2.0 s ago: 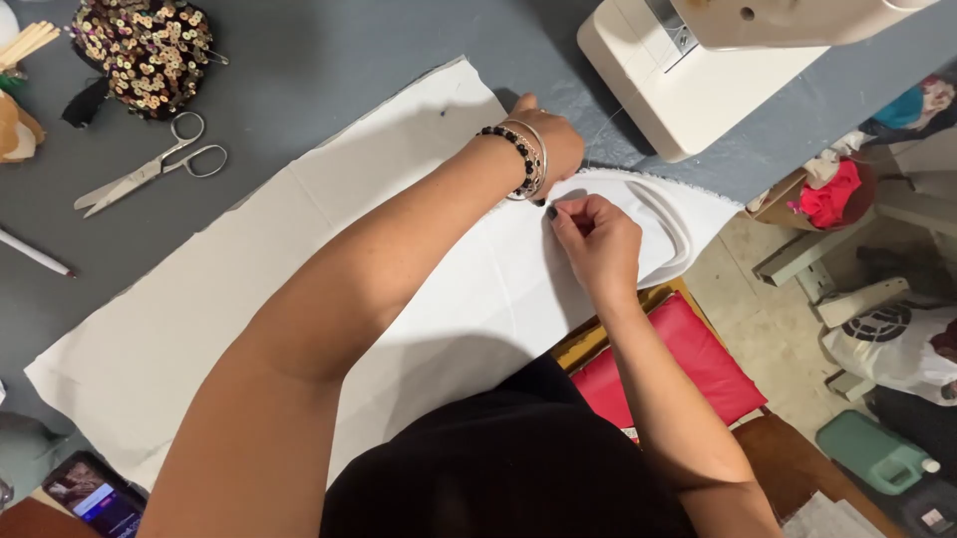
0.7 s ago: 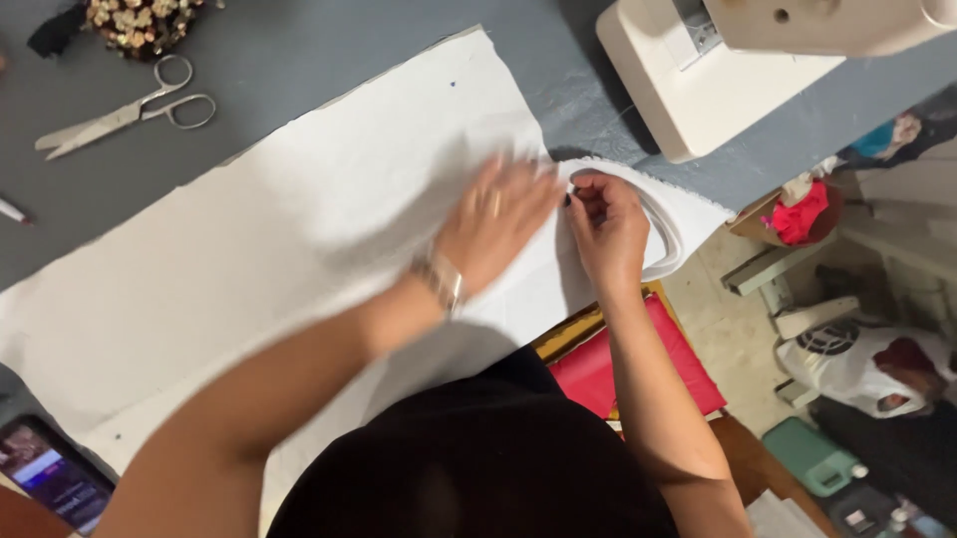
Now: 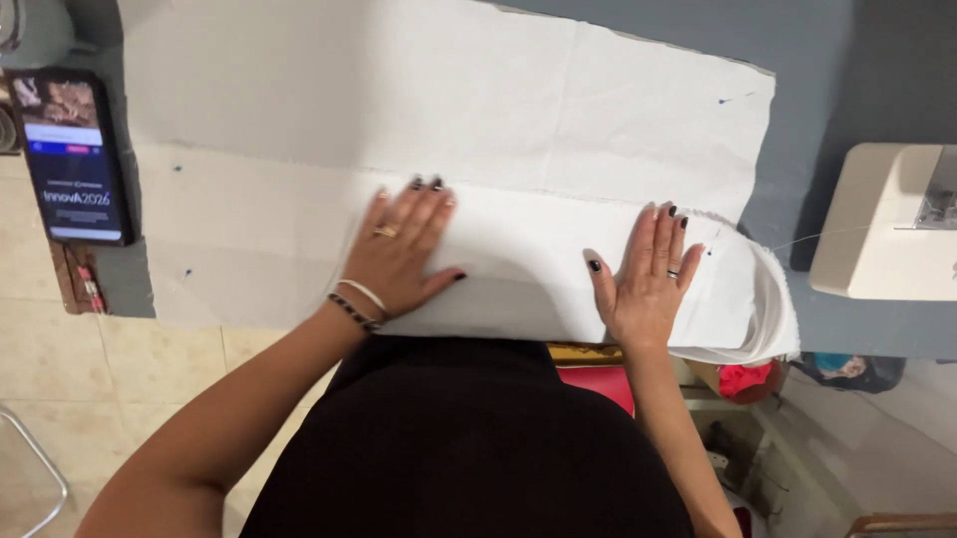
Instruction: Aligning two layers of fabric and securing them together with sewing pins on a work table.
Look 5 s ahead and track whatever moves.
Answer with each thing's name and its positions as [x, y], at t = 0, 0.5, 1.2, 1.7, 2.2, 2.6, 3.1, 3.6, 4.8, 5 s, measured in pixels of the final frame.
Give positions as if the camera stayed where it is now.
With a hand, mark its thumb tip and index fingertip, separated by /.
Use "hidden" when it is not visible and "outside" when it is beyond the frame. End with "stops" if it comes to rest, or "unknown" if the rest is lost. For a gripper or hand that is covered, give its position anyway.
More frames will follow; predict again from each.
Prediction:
layered white and grey fabric: [449, 187] [449, 187] [449, 187] [469, 184] [471, 179] [468, 180] [475, 176] stops
dark-headed sewing pin: hidden hidden hidden hidden hidden hidden hidden [416, 232] [483, 267] [479, 262]
left hand: [463, 272]/[454, 198] [412, 278]/[419, 244] [378, 274]/[380, 247] [387, 228]/[401, 176] [404, 247]/[402, 226] [372, 241]/[367, 253] [371, 237]/[366, 250] [393, 242]/[396, 209] [416, 277]/[429, 259] [409, 279]/[427, 264]
right hand: [591, 259]/[649, 212] [576, 386]/[550, 368] outside [431, 243]/[430, 181] [400, 188]/[413, 206] [394, 244]/[398, 240] [396, 239]/[414, 231] [442, 225]/[443, 226] [498, 268]/[487, 260] [495, 262]/[485, 256]

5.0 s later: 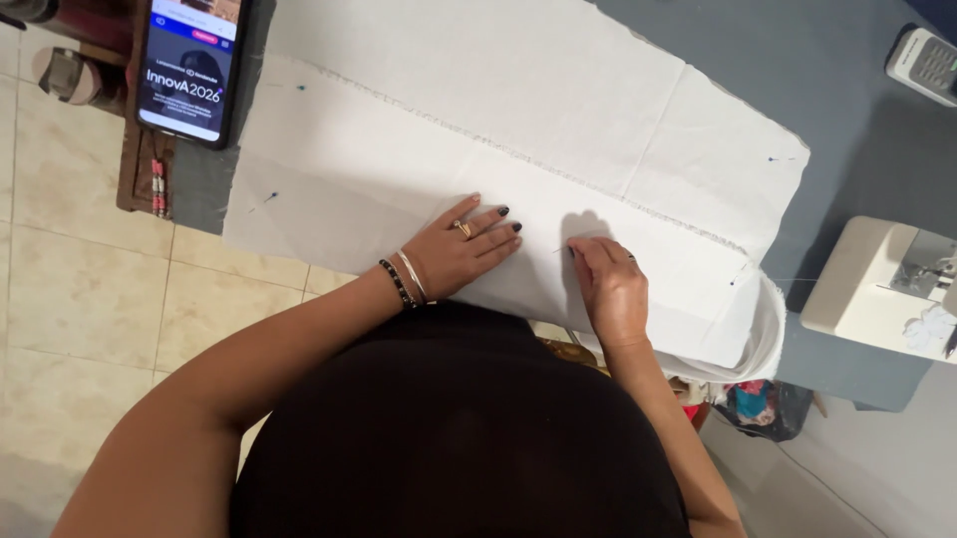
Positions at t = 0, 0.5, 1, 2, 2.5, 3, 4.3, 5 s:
dark-headed sewing pin: [562, 250] [572, 244] [537, 239] [533, 234] [531, 233] [532, 237] [533, 231] [521, 225]
right hand: [577, 253]/[571, 245] [587, 245]/[590, 241] [548, 243]/[545, 237] [544, 236]/[543, 228] [549, 235]/[543, 231] [543, 238]/[544, 237] [545, 236]/[552, 232] [529, 230]/[541, 225]

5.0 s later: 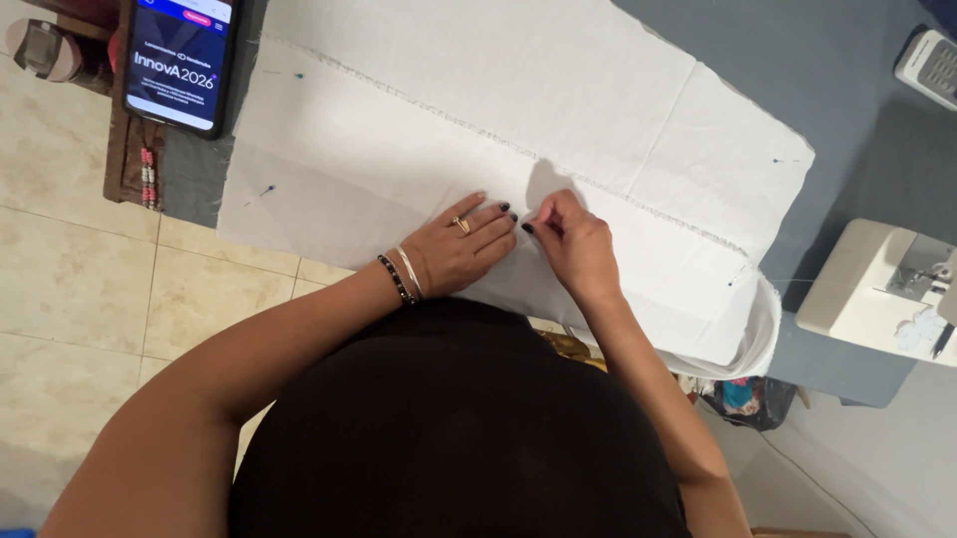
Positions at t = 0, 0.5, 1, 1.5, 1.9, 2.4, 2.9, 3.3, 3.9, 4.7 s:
left hand: [499, 252]/[520, 233] [500, 254]/[516, 234] [504, 258]/[522, 236] [515, 262]/[527, 227] [513, 254]/[522, 225] [512, 254]/[521, 224] [511, 253]/[520, 225] [510, 247]/[517, 222] [515, 254]/[539, 224] [514, 267]/[545, 221]
right hand: [532, 227]/[545, 223] [538, 231]/[562, 231] [532, 231]/[552, 224] [547, 231]/[552, 223] [551, 236]/[556, 233] [554, 237]/[553, 235] [544, 229]/[544, 226] [539, 231]/[539, 228] [560, 239]/[582, 203] [708, 293]/[738, 267]

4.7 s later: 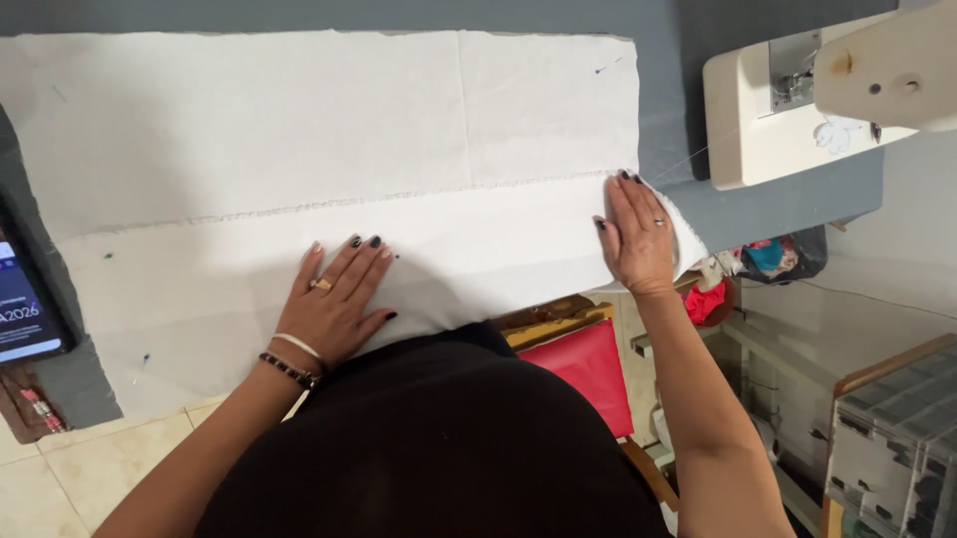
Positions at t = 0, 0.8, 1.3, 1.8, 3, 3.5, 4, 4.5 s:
layered white and grey fabric: [366, 202] [405, 194] [402, 190] [411, 198] [355, 197] [348, 154] [439, 128] [443, 138]
left hand: [394, 307]/[392, 254] [134, 318]/[87, 286] [128, 272]/[92, 276] [124, 249]/[101, 270] unknown
right hand: [598, 222]/[610, 182] [642, 183]/[644, 148] [614, 185]/[630, 173] [606, 181]/[604, 163] [693, 370]/[726, 345] [698, 252]/[697, 239] [633, 291]/[656, 270] [634, 292]/[661, 264]

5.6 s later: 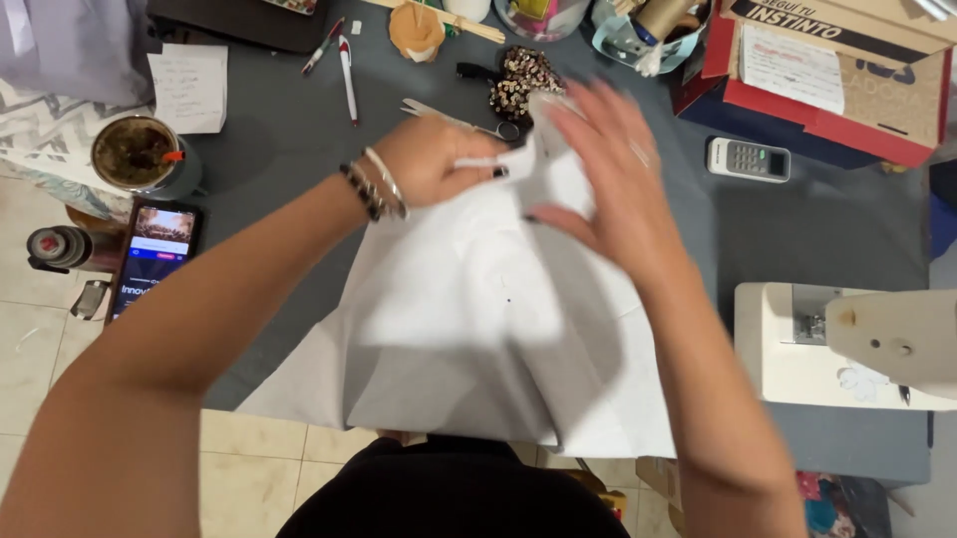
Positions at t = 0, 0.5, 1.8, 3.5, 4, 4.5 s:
layered white and grey fabric: [493, 306] [485, 397] outside hidden hidden [509, 315]
left hand: [494, 172]/[505, 166] [411, 312]/[393, 299] outside unknown
right hand: [534, 225]/[550, 135] [549, 384]/[551, 374] outside unknown

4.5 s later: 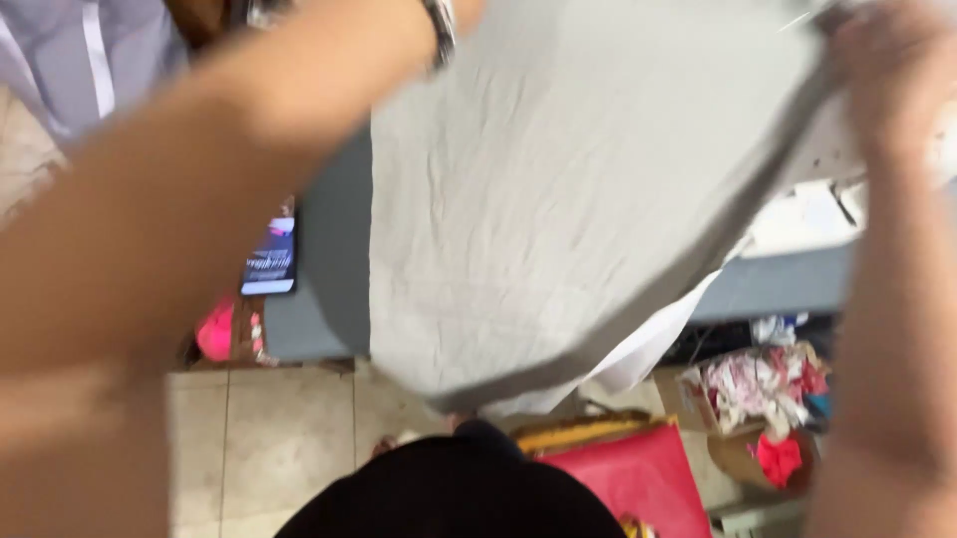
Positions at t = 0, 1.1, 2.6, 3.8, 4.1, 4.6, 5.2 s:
layered white and grey fabric: [568, 194] [505, 253] [487, 220] [469, 234] [509, 228] [500, 228] [506, 241]
metal scissors: hidden [460, 112] [586, 94] [720, 280] [760, 335] [725, 338] [603, 255]
left hand: [458, 24]/[465, 37] [443, 142]/[446, 148] [364, 79]/[367, 78] [565, 265]/[566, 239] [571, 282]/[568, 238] [592, 288]/[594, 251] [559, 257]/[566, 239]
right hand: [889, 28]/[882, 30] [479, 120]/[470, 99] [585, 105]/[598, 104] [634, 352]/[644, 352] [745, 326]/[753, 335] [708, 340]/[714, 336] [583, 256]/[592, 257]

